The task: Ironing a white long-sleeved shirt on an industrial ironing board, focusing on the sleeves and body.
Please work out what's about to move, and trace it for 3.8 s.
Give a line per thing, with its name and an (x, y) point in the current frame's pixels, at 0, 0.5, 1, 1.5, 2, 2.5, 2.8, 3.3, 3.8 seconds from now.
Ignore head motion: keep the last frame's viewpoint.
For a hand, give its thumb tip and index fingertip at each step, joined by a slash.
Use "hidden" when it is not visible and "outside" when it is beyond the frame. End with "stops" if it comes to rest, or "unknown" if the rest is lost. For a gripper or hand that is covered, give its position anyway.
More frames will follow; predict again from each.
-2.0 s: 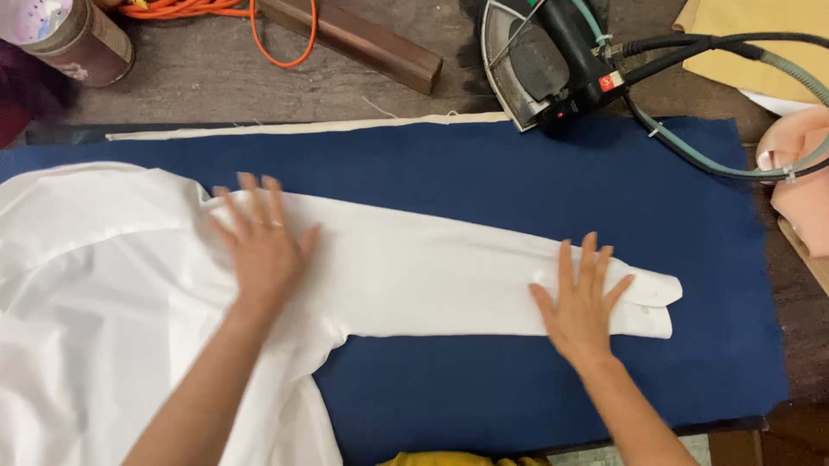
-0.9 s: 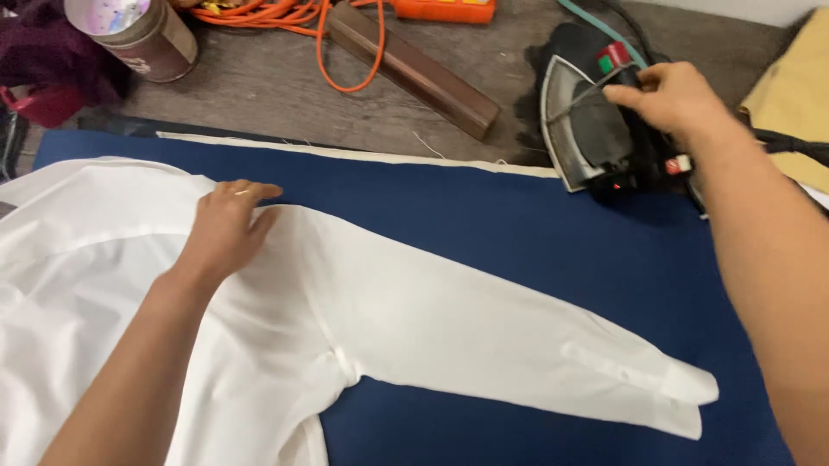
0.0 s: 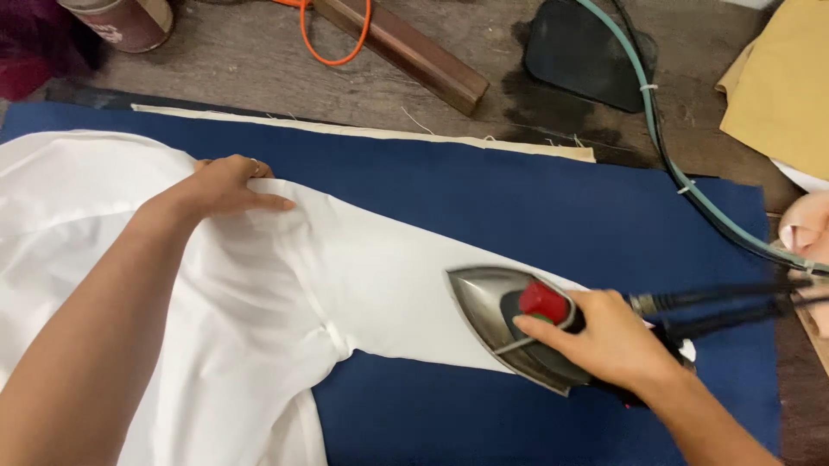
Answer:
steam iron with black handle: (551, 326) (522, 315) (374, 253) (445, 324) (371, 257) (511, 307) (542, 335) (460, 257) (616, 139)
white long-sleeved shirt: (246, 287) (238, 290) (236, 297) (240, 293) (240, 286) (248, 287) (246, 292) (246, 293) (243, 304)
left hand: (295, 204)/(262, 200) (286, 206)/(253, 195) (262, 193)/(252, 164) (247, 186)/(250, 165) (252, 179)/(251, 163) (241, 186)/(243, 172) (246, 184)/(247, 170) (241, 190)/(241, 179) (228, 217)/(232, 211)
right hand: (521, 318)/(533, 326) (488, 305)/(527, 334) (326, 234)/(374, 255) (396, 345)/(446, 349) (315, 245)/(369, 256) (466, 308)/(516, 317) (494, 354)/(543, 353) (432, 236)/(463, 243) (608, 70)/(630, 107)

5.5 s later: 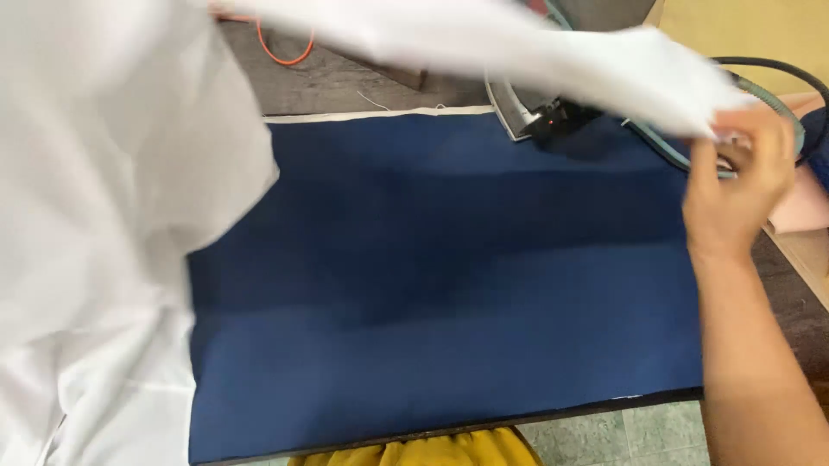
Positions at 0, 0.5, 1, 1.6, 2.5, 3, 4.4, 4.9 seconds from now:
steam iron with black handle: (538, 104) (538, 104) (538, 104) (538, 104) (531, 79) (538, 224) (396, 293) (508, 277)
white long-sleeved shirt: (168, 168) (285, 263) (296, 259) (306, 256) (274, 269) (264, 271) (262, 280) (260, 282)
left hand: (68, 242)/(57, 226) (226, 366)/(223, 352) (373, 295)/(379, 269) (437, 307)/(421, 261) (237, 362)/(208, 371) (270, 339)/(242, 350) (255, 347)/(234, 352) (253, 346)/(235, 352)
right hand: (706, 129)/(715, 121) (656, 301)/(644, 285) (634, 241)/(632, 223) (535, 286)/(539, 250) (522, 16)/(537, 50) (544, 200)/(574, 214) (375, 323)/(421, 298) (511, 307)/(538, 283)

